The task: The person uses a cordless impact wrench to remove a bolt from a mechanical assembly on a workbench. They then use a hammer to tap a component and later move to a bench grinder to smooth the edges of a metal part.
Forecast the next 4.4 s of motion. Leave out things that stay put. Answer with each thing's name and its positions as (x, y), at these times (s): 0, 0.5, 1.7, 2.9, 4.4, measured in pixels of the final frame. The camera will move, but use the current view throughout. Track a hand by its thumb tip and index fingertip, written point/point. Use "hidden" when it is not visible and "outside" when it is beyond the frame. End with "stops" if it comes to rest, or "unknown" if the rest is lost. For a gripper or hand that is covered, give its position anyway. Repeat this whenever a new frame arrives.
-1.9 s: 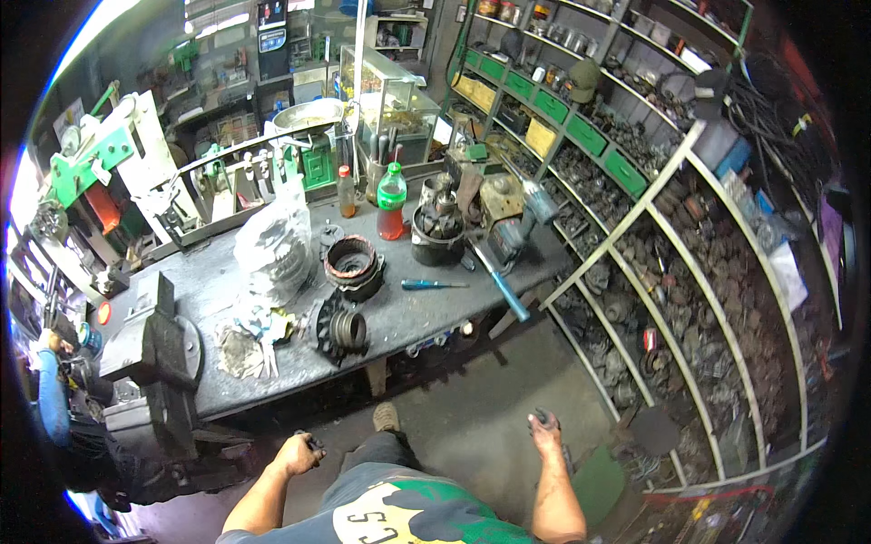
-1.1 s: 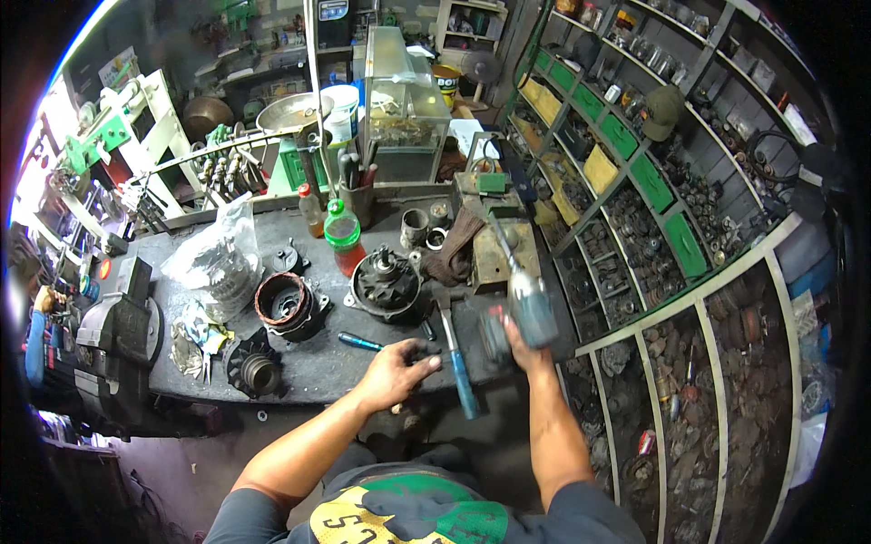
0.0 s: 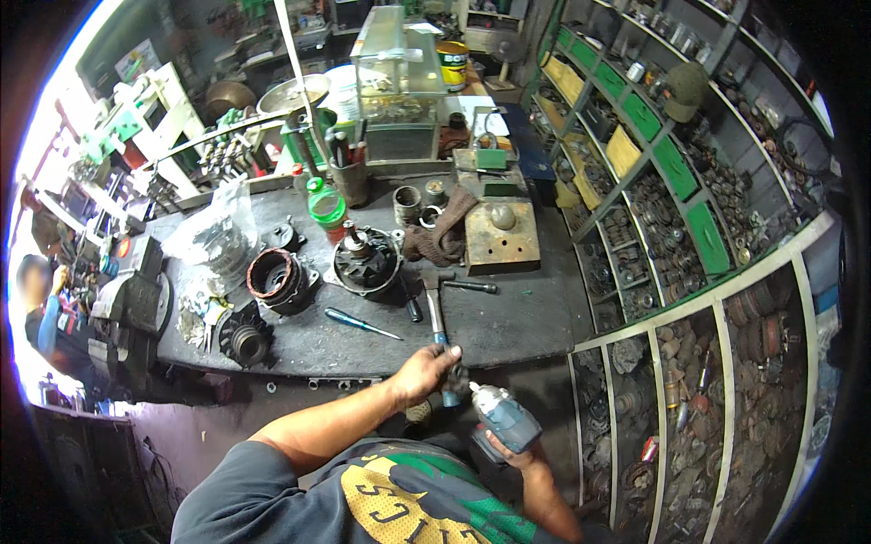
blue cordless impact wrench: (504, 423) (423, 410) (323, 391) (336, 391) (394, 399)
short impact socket: (456, 377) (352, 393) (282, 358) (288, 358) (339, 344)
grooved metal pulley: (249, 344) (249, 344) (271, 346) (268, 346) (259, 344)
left hand: (456, 346)/(460, 355) (343, 376)/(345, 386) (242, 344)/(251, 301) (243, 342)/(255, 307) (242, 346)/(244, 304)
right hand: (486, 434)/(484, 420) (392, 438)/(377, 422) (288, 397)/(291, 383) (292, 393)/(295, 390) (334, 402)/(344, 385)

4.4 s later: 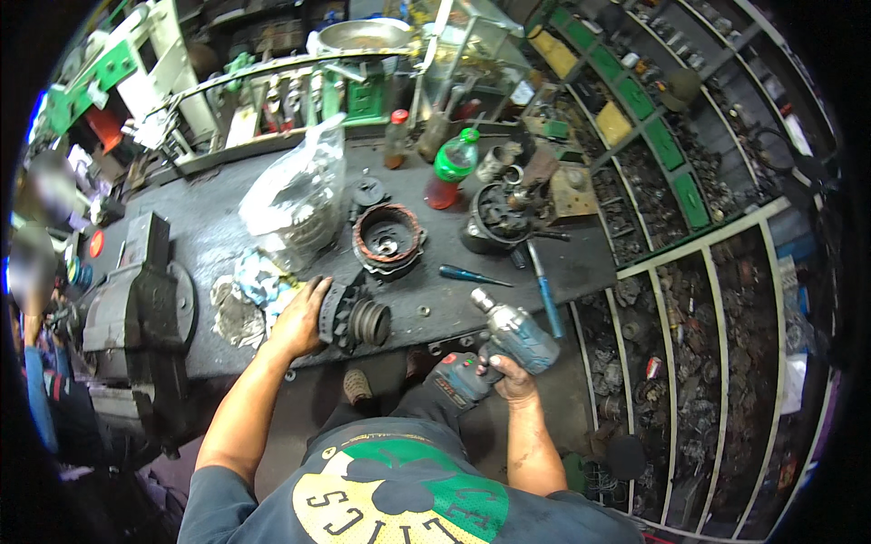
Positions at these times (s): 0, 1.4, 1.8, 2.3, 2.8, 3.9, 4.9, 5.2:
blue cordless impact wrench: (509, 345) hidden hidden hidden hidden hidden (619, 252) (619, 252)
short impact socket: (482, 299) hidden hidden hidden hidden hidden (635, 217) (635, 217)
alternator rotor assembly with silver housing: (505, 208) (505, 208) (505, 208) (505, 208) (505, 208) (509, 195) (526, 202) (520, 213)
left hand: (325, 333)/(326, 279) (309, 357)/(277, 326) (298, 379)/(275, 350) (293, 370)/(266, 350) (315, 383)/(288, 361) (316, 438)/(282, 426) (337, 475)/(316, 476) (345, 472)/(324, 474)
right hand: (496, 357)/(489, 339) (560, 274)/(591, 271) (481, 293)/(506, 269) (422, 326)/(427, 298) (456, 295)/(476, 271) (500, 208)/(526, 185) (551, 180)/(537, 177) (543, 189)/(530, 185)

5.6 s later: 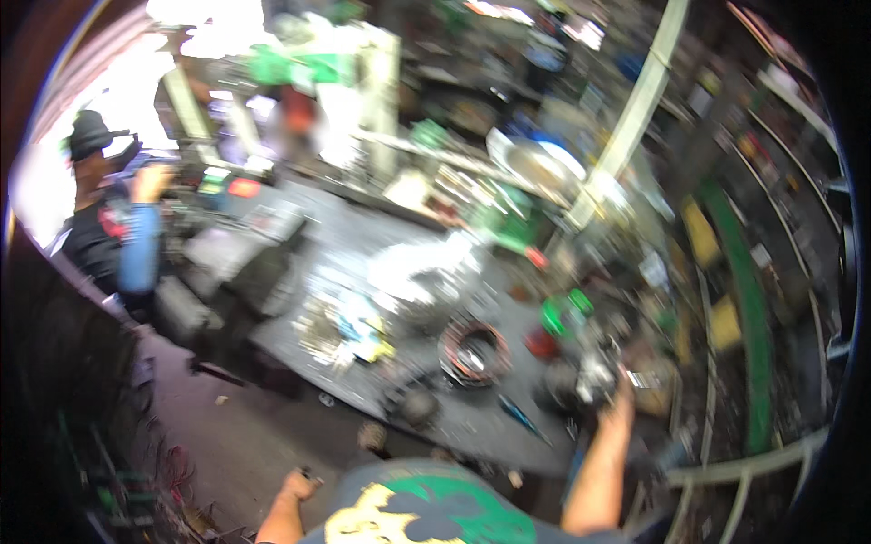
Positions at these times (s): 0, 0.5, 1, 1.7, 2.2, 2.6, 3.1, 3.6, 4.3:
left hand: (323, 479)/(305, 466) (310, 467)/(294, 458) (313, 466)/(297, 457) (317, 474)/(302, 466) (315, 475)/(299, 465) (314, 483)/(297, 471) (312, 472)/(297, 458) (321, 482)/(312, 469) (498, 390)/(533, 367)
right hand: (620, 368)/(611, 362) (601, 369)/(593, 363) (617, 398)/(605, 389) (588, 385)/(578, 376) (580, 391)/(569, 383) (548, 435)/(537, 436) (485, 464)/(503, 457) (524, 424)/(567, 395) (524, 418)/(569, 390)

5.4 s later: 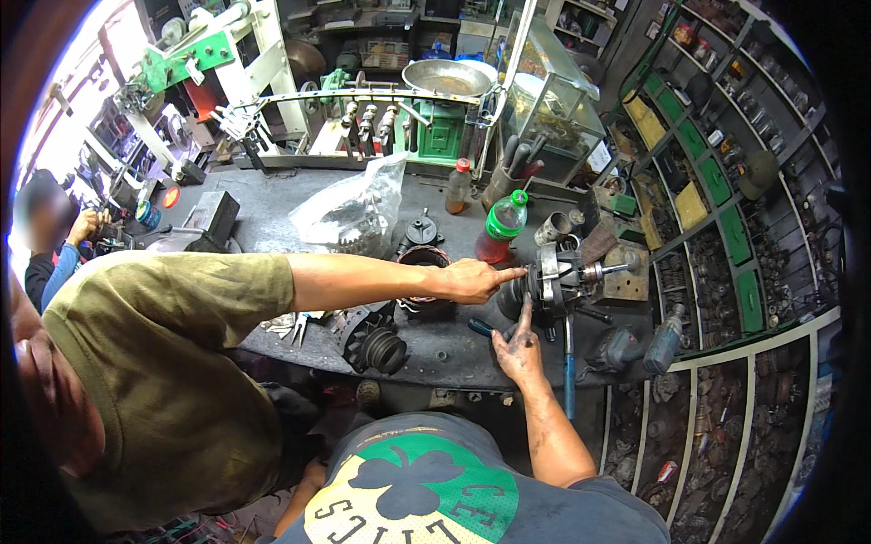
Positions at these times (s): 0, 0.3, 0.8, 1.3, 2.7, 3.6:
left hand: (497, 289)/(526, 263) (485, 287)/(510, 254) (348, 438)/(341, 417) (341, 468)/(330, 455) (329, 402)/(320, 390) (347, 309)/(346, 308)
right hand: (495, 335)/(535, 296) (492, 333)/(532, 294) (502, 337)/(543, 300) (496, 335)/(534, 295) (397, 340)/(405, 342) (383, 368)/(404, 332)

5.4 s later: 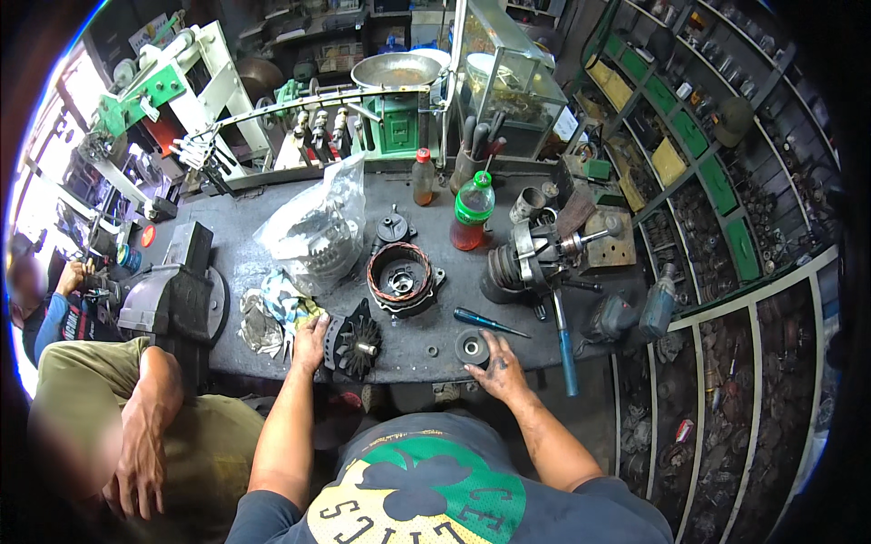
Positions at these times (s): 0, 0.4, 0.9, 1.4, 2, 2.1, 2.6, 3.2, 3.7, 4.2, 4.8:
alternator front housing with bracket and shaft: (342, 337) (343, 333) (345, 329) (344, 331) (347, 331) (342, 333) (346, 331) (345, 331) (349, 331) (362, 329) (356, 337)
grooved metal pulley: (472, 347) (472, 342) (474, 342) (471, 343) (466, 345) (466, 345) (466, 345) (465, 337) (451, 324) (475, 311) (447, 297)
small steel nut: (431, 350) (431, 350) (431, 350) (431, 350) (436, 333) (449, 297) (449, 245) hidden hidden hidden hidden
left hand: (325, 313)/(325, 313) (325, 310)/(324, 311) (328, 309)/(326, 310) (325, 311)/(321, 310) (330, 309)/(328, 311) (327, 311)/(325, 313) (328, 310)/(327, 312) (326, 310)/(325, 312) (330, 309)/(329, 310) (341, 301)/(341, 307) (331, 306)/(331, 309)
right hand: (466, 369)/(485, 329) (467, 362)/(485, 321) (467, 362)/(488, 321) (455, 356)/(459, 325) (435, 331)/(436, 320) (437, 305)/(447, 291) (437, 245)/(459, 243) (459, 350)/(478, 318) (476, 310)/(457, 308) (509, 294)/(485, 290) (447, 314)/(466, 272)

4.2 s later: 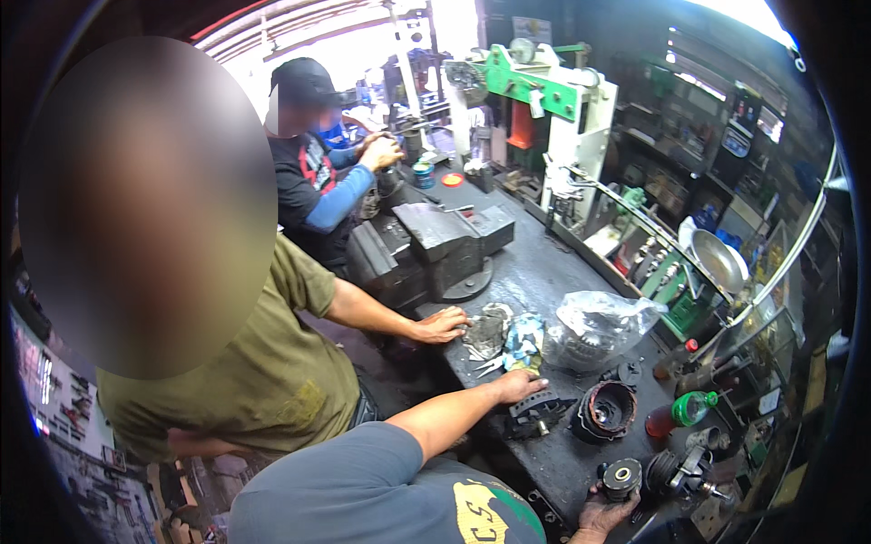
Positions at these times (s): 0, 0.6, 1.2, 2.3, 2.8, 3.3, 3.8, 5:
grooved metal pulley: (621, 477) (615, 453) (624, 451) (624, 451) hidden hidden hidden hidden
black alternator fan disc: (538, 422) (527, 420) (530, 422) (594, 482) (622, 456) stops
right hand: (639, 488)/(628, 472) (595, 462)/(633, 449) (522, 450)/(581, 429) (579, 485)/(600, 465) (600, 449)/(637, 448) (562, 465)/(593, 441) (531, 436)/(552, 422) (531, 427)/(556, 419)

